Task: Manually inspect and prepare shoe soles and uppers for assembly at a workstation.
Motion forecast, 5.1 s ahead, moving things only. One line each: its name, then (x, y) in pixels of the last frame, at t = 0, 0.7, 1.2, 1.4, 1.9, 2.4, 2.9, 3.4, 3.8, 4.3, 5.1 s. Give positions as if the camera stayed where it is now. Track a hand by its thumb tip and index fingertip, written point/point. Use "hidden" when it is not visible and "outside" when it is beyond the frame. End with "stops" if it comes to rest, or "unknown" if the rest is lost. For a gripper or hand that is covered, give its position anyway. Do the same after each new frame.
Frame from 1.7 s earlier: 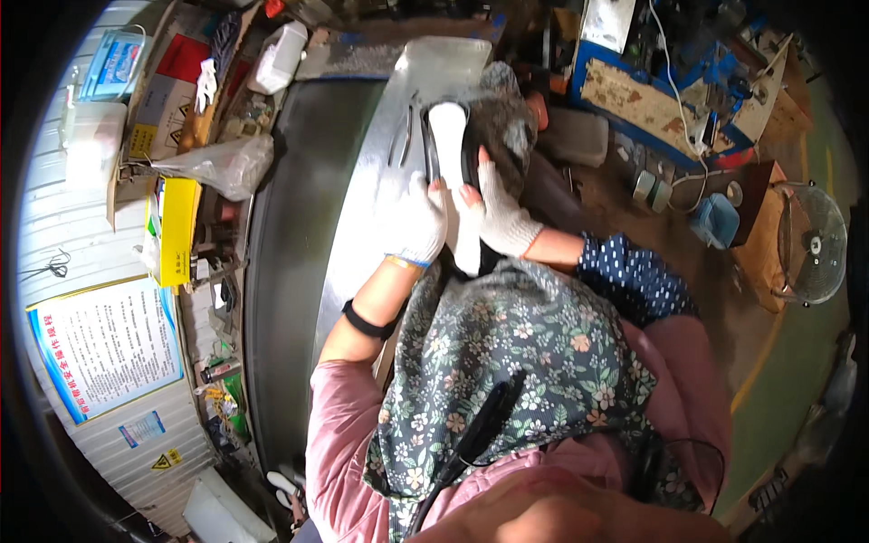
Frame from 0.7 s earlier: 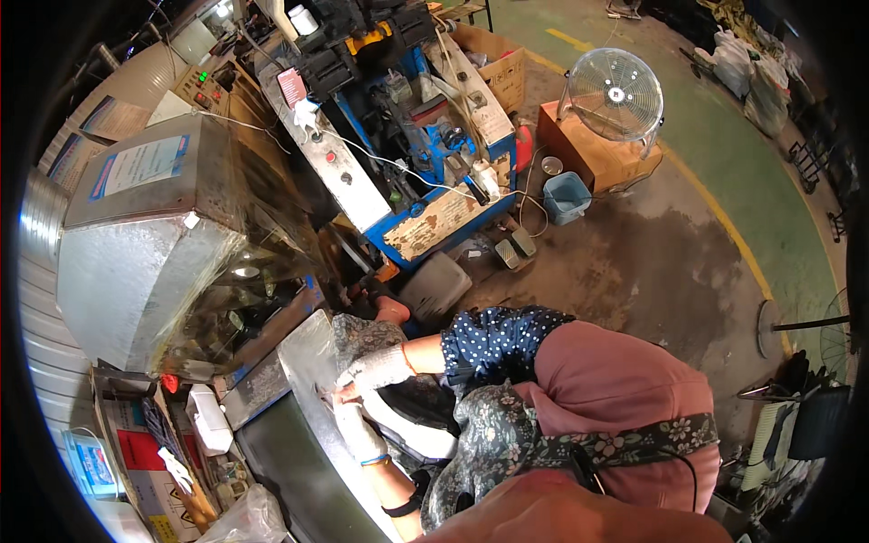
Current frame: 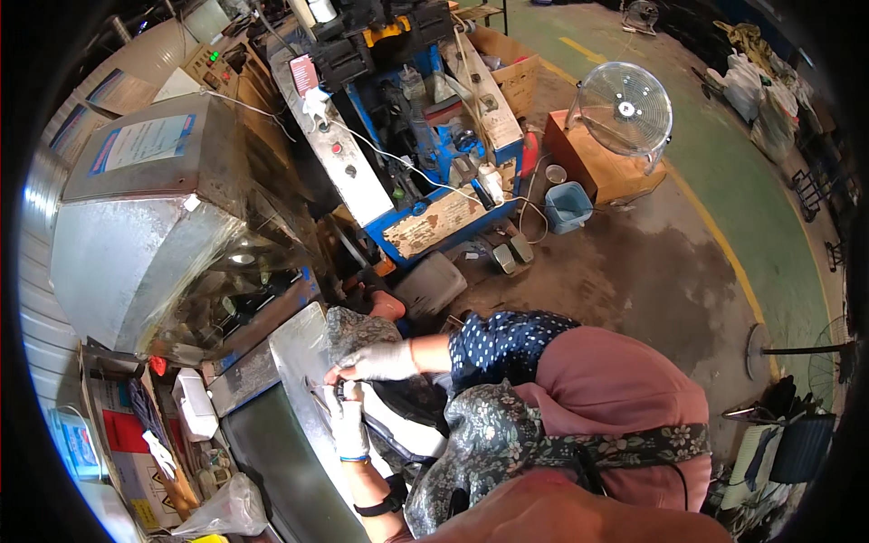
black shoe with white bottom: (394, 418) (397, 420) (443, 377) (466, 381) (337, 357) (251, 318) stops
left hand: (358, 390)/(336, 375) (375, 393)/(337, 372) (457, 391)/(423, 345) (380, 386)/(367, 370) (353, 426)/(333, 427) (347, 428)/(334, 432) (327, 375)/(313, 362) (451, 344)/(444, 331) (452, 346)/(444, 330) (453, 347)/(446, 334) (459, 347)/(449, 340)
right hand: (343, 376)/(326, 381) (353, 382)/(336, 382) (404, 334)/(402, 349) (477, 331)/(473, 345) (370, 297)/(358, 311) (320, 399)/(312, 397) (453, 207)/(450, 181) (463, 192)/(459, 157) (458, 192)/(467, 171) (461, 192)/(469, 172) (460, 190)/(470, 165)

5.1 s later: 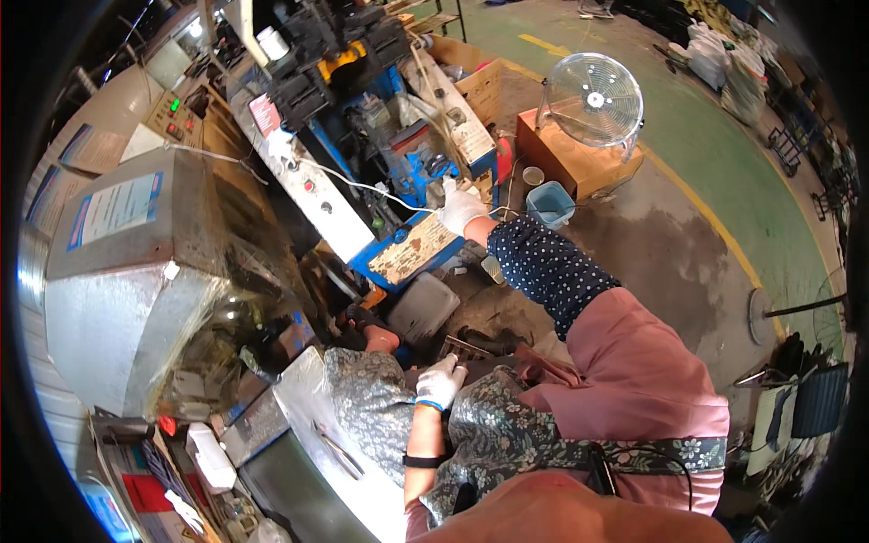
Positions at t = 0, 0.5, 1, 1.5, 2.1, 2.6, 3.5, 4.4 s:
right hand: (442, 211)/(449, 183) (444, 208)/(452, 182) (446, 208)/(453, 187) (444, 209)/(448, 182) (444, 207)/(449, 176) (447, 206)/(455, 184) (446, 206)/(453, 180) (459, 206)/(457, 202)

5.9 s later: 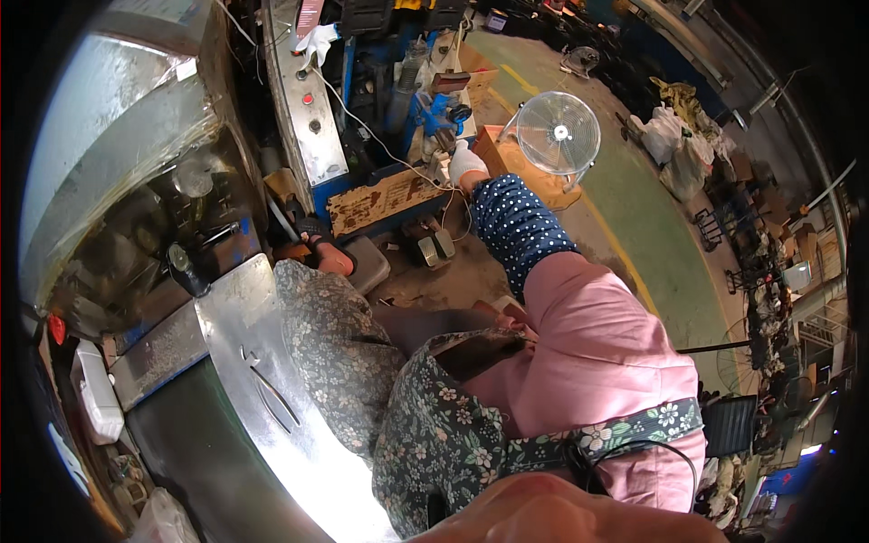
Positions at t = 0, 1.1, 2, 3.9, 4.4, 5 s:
black shoe with white bottom: hidden (349, 395) (348, 393) (345, 407) (350, 393) (378, 394)
left hand: (254, 499)/(235, 513) (375, 370)/(281, 357) (274, 364)/(276, 346) (338, 425)/(320, 422) (266, 392)/(273, 365) (319, 361)/(306, 340)
right hand: (452, 164)/(460, 151) (369, 363)/(327, 333) (370, 375)/(325, 360) (349, 395)/(326, 345) (360, 391)/(333, 343) (320, 349)/(307, 356)

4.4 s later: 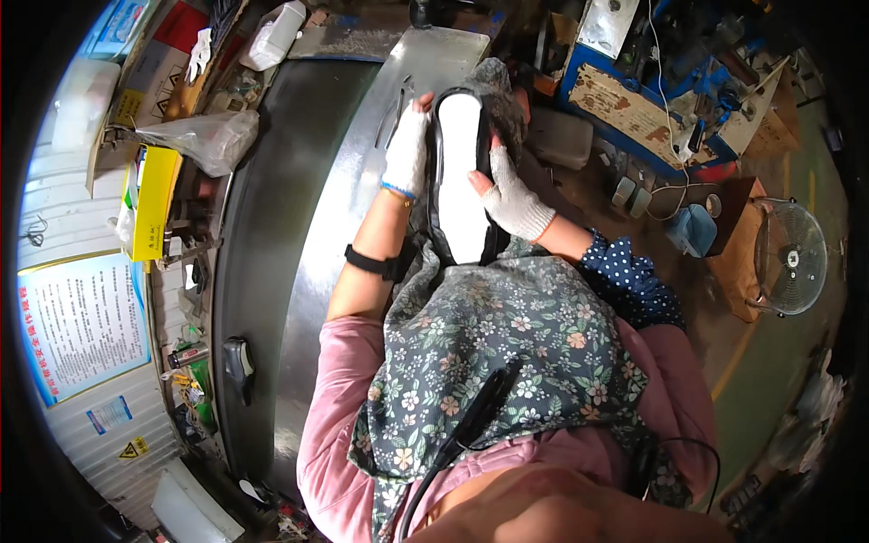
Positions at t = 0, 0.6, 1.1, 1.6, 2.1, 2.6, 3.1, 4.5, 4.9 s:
black shoe with white bottom: (462, 176) (475, 190) (477, 189) (476, 181) (479, 181) (503, 179) (525, 126) outside outside
left hand: (409, 105)/(435, 100) (467, 124)/(477, 109) (489, 149)/(473, 112) (424, 194)/(439, 178) (463, 223)/(454, 197) (485, 254)/(476, 198) (432, 173)/(415, 124) (486, 190)/(494, 171) (485, 191)/(488, 171)
right hand: (468, 177)/(492, 135) (477, 118)/(464, 116) (492, 128)/(475, 102) (472, 107)/(472, 100) (473, 114)/(483, 79) (520, 210)/(521, 194) (654, 136)/(604, 109) (482, 180)/(472, 154) (477, 187)/(472, 164)

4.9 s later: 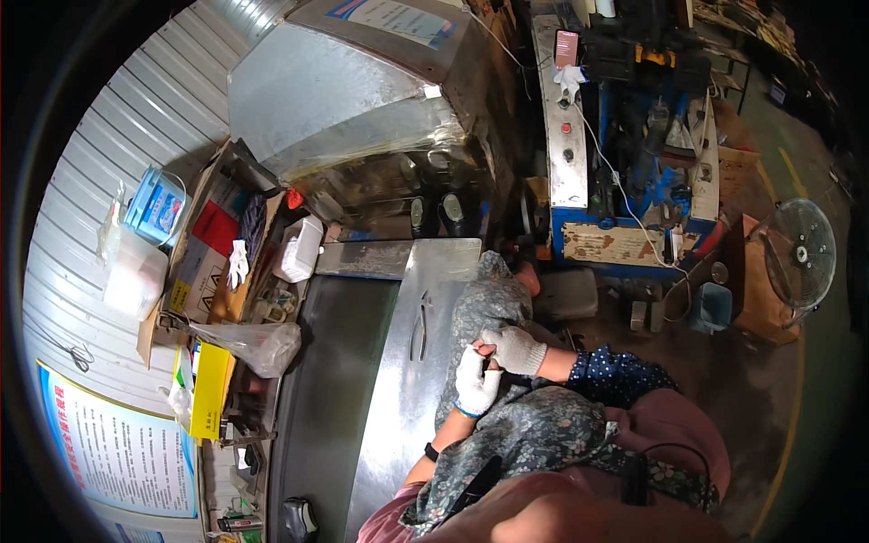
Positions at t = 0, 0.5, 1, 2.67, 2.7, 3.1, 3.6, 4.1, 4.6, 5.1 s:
left hand: (493, 363)/(491, 347) (494, 362)/(491, 346) (495, 361)/(491, 342) (426, 427)/(399, 422) (425, 427)/(399, 421) (419, 425)/(396, 422) (416, 426)/(397, 423) (418, 433)/(401, 427) stops
right hand: (488, 362)/(479, 345) (487, 361)/(475, 345) (486, 364)/(477, 349) (447, 325)/(439, 316) (447, 325)/(439, 316) (449, 332)/(443, 321) stops

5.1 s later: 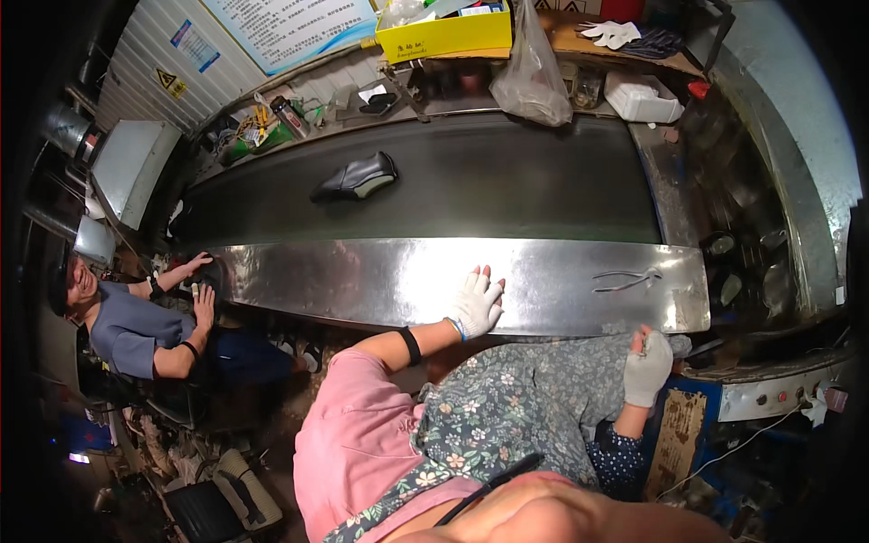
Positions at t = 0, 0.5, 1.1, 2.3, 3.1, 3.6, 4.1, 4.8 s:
left hand: (498, 300)/(502, 279) (497, 300)/(500, 279) (497, 301)/(499, 277) (498, 302)/(500, 278) (498, 301)/(500, 277) (497, 300)/(500, 276) (499, 300)/(489, 266) (499, 297)/(494, 266)

